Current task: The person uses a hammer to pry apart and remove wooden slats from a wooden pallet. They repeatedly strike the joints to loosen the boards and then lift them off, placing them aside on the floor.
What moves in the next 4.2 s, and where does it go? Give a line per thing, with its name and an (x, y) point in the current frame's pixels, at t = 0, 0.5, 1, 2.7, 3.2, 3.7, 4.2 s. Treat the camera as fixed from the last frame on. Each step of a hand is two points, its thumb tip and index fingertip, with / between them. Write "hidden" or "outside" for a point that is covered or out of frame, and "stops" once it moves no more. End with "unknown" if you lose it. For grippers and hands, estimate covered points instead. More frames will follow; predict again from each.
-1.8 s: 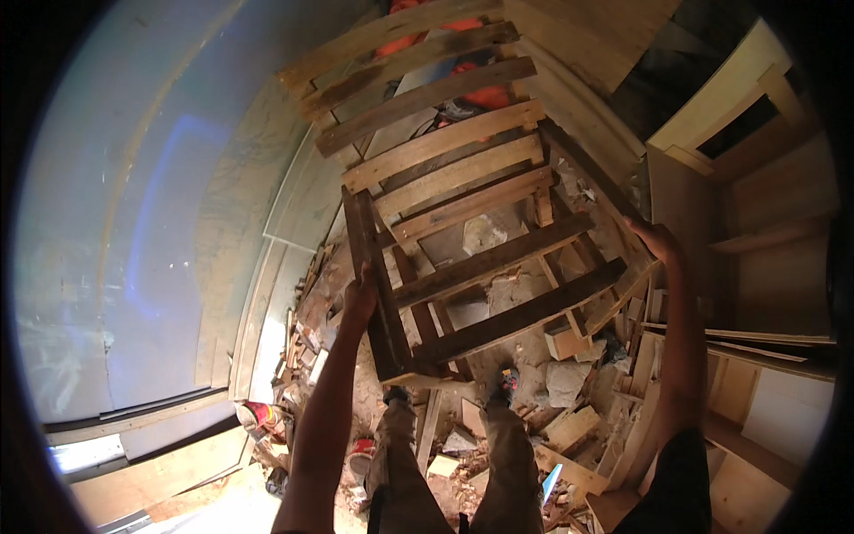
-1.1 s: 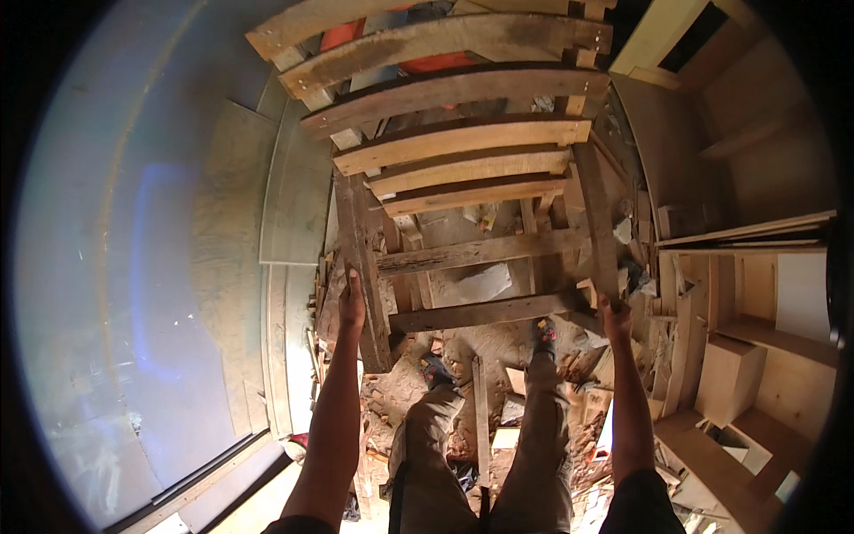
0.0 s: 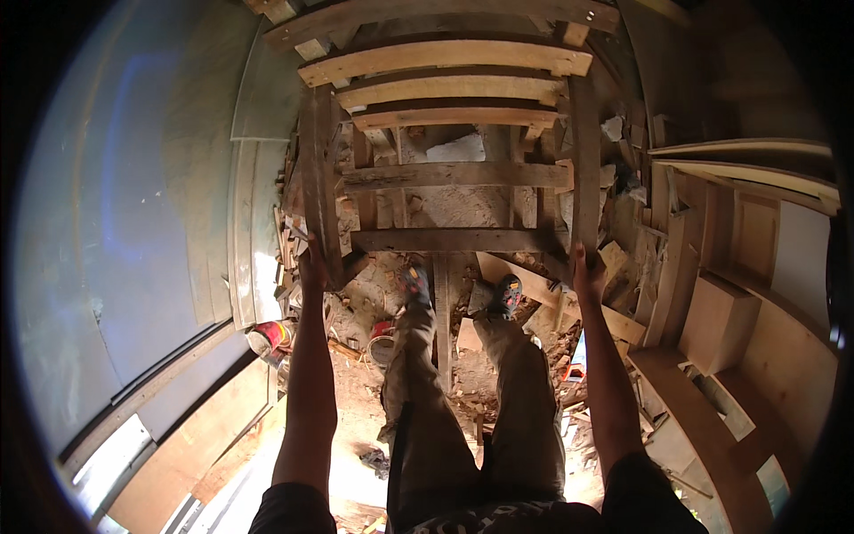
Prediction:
slatted wooden chair frame: (454, 150) (453, 146) (450, 192) (455, 222) stops
long dark wooden beam: (443, 320) (443, 320) (443, 320) (443, 320) (440, 304) (441, 332) (398, 405)
left hand: (310, 232)/(321, 257) (307, 216)/(317, 241) (325, 278)/(336, 289) (446, 357)/(430, 347) (451, 333)/(431, 326) (449, 366)/(438, 359) (407, 414)/(393, 410)
right hand: (575, 245)/(582, 254) (568, 238)/(583, 238) (575, 281)/(587, 280) (515, 342)/(515, 336) (467, 336)/(470, 329) (468, 351)/(473, 340) (510, 370)/(513, 360)

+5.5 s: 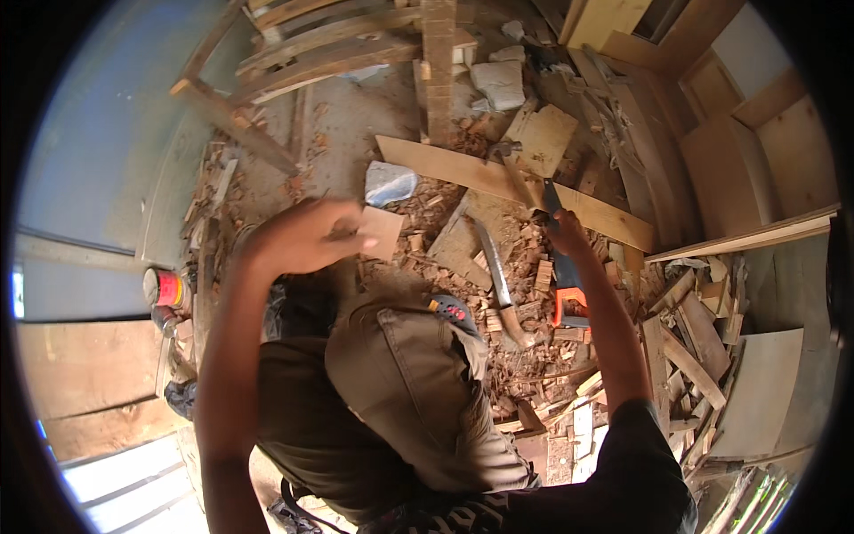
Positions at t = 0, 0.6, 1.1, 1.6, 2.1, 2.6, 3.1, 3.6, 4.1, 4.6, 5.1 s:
flat blue-gray stone: (388, 183) (388, 183) (394, 180) (347, 190) (307, 198) (271, 206) (240, 215) stops
small square wood piece: (382, 234) (382, 234) (382, 234) (382, 234) (367, 252) (280, 255) hidden hidden hidden hidden hidden
left hand: (374, 228)/(358, 226) (384, 154)/(385, 155) (330, 136)/(328, 141) (213, 190)/(218, 198) (210, 178)/(218, 190) (194, 183)/(206, 200) (195, 236)/(207, 237) (253, 256)/(256, 259) (281, 229)/(283, 233) (357, 192)/(362, 193) (368, 172)/(366, 173)
right hand: (547, 227)/(559, 214) (472, 214)/(490, 189) (400, 193)/(424, 163) (348, 199)/(361, 185) (370, 256)/(370, 215) (306, 235)/(321, 235) (487, 249)/(518, 221) (489, 317)/(510, 309) (573, 330)/(593, 326) (525, 217)/(538, 207) (514, 202)/(530, 201)

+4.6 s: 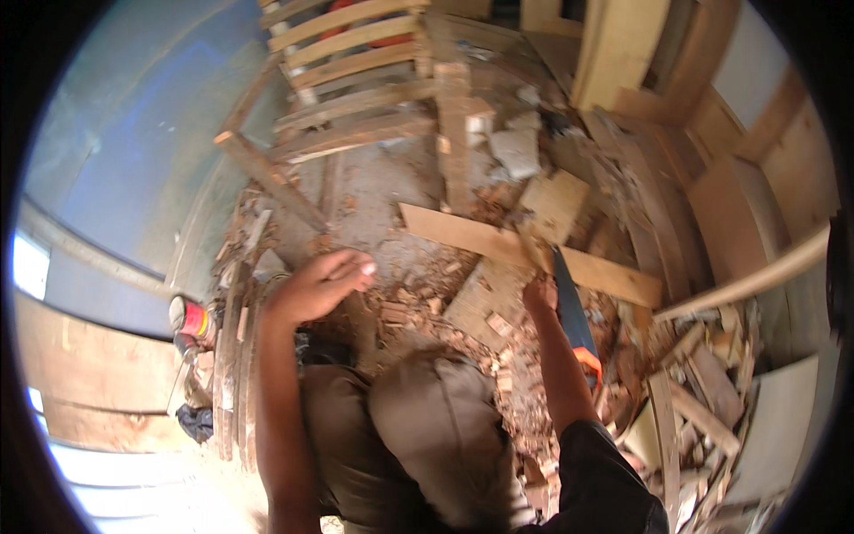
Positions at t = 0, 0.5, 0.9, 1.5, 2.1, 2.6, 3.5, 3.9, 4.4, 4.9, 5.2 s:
hammer with wooden handle: (531, 248) (519, 244) (559, 320) hidden hidden hidden hidden hidden (575, 353) stops
long light wooden plank: (534, 254) (534, 254) (534, 254) (534, 254) (518, 260) (468, 178) (602, 153) (593, 236) (599, 195) (563, 178) (563, 178)
left hand: (367, 269)/(373, 268) (377, 251)/(377, 250) (378, 246)/(381, 246) (275, 251)/(288, 258) (340, 294)/(346, 297) (282, 234)/(296, 232) (601, 155)/(585, 174) (578, 183)/(583, 190) (522, 186)/(507, 190) (200, 204)/(207, 206) (220, 189)/(232, 195)
right hand: (529, 284)/(542, 273) (518, 270)/(535, 268) (556, 342)/(566, 347) (521, 292)/(532, 278) (464, 267)/(470, 224) (456, 222)/(471, 153) (687, 170)/(709, 136) (615, 447)/(600, 437) (653, 285)/(664, 284) (497, 204)/(515, 203) (468, 126)/(483, 128)

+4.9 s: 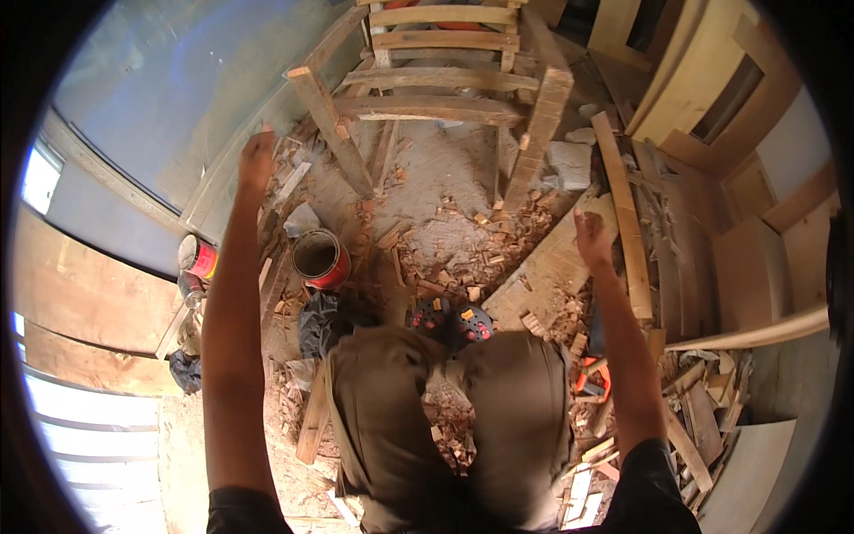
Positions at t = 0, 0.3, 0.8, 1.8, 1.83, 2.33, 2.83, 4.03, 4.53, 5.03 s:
slatted wooden chair frame: (440, 69) (440, 69) (448, 91) (435, 113) (428, 111) (438, 99) stops
short weathered brown board: (315, 417) (315, 417) (315, 417) (315, 417) (315, 417) (315, 417) (327, 395) (404, 169) (398, 120) (416, 132)
left hand: (272, 128)/(273, 133) (287, 120)/(294, 131) (300, 123)/(307, 124) (290, 195)/(301, 197) (294, 203)/(303, 203) (274, 372)/(268, 366) (337, 406)/(315, 396) (300, 154)/(290, 142) (297, 154)/(296, 153) (308, 184)/(306, 179)
right hand: (573, 211)/(584, 214) (562, 131)/(569, 136) (575, 122)/(567, 140) (578, 190)/(572, 204) (577, 195)/(573, 211) (373, 158)/(394, 153) (437, 256)/(459, 248) (479, 190)/(499, 150) (464, 131)/(492, 126) (455, 130)/(478, 125)

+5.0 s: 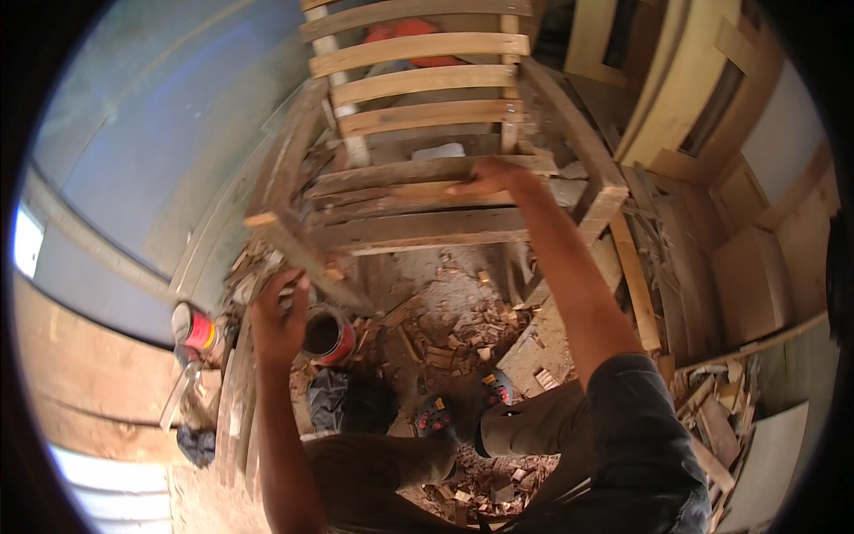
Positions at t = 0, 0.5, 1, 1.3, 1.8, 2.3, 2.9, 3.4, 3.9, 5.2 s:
short weathered brown board: (414, 198) (428, 194) (472, 221) (631, 331) (672, 423) (597, 462) hidden hidden hidden hidden
left hand: (308, 279)/(304, 270) (322, 283)/(318, 273) (390, 239)/(373, 219) (686, 310)/(615, 228) (727, 445)/(726, 421) (699, 418)/(699, 395) (493, 383)/(501, 366) (370, 431)/(394, 438) (279, 434)/(305, 424) outside
right hand: (454, 192)/(475, 181) (451, 207)/(472, 172) (495, 260)/(526, 269) (628, 443)/(630, 404) (648, 501)/(659, 501) (589, 513)/(604, 512) (593, 410)/(605, 402) (595, 275)/(608, 275) (595, 159)/(627, 145) (315, 368)/(323, 340)

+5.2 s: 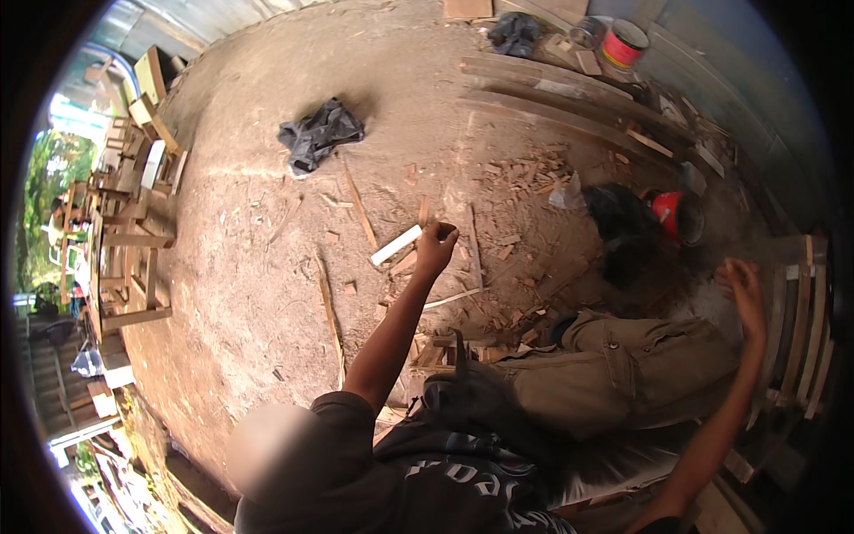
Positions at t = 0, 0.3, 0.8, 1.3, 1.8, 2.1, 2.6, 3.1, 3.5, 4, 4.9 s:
small white wood strip: (395, 246) (395, 246) (422, 221) (475, 201) hidden hidden hidden hidden hidden hidden hidden
black plastic bag: (627, 230) (627, 230) (627, 230) (627, 230) (632, 233) (626, 235) (659, 269) hidden hidden hidden hidden
open red tin can: (675, 216) (675, 216) (675, 216) (675, 216) (675, 216) (675, 216) (695, 246) (683, 259) (683, 259) hidden hidden
left hand: (455, 232)/(449, 228) (411, 261)/(396, 238) (427, 229)/(415, 219) (489, 193)/(481, 179) (620, 225)/(625, 200) (626, 222)/(624, 210) (691, 261)/(692, 247) (720, 446)/(725, 445) (699, 432)/(701, 427) (700, 452)/(700, 445) (706, 423)/(705, 415)
right hand: (731, 264)/(729, 259) (718, 254)/(715, 251) (710, 259)/(706, 263) (733, 302)/(738, 302) (708, 356)/(709, 354) (722, 395)/(720, 391) (693, 475)/(683, 475) (625, 528)/(620, 522) (593, 465)/(586, 476) (532, 496)/(524, 507) (474, 517)/(456, 503)

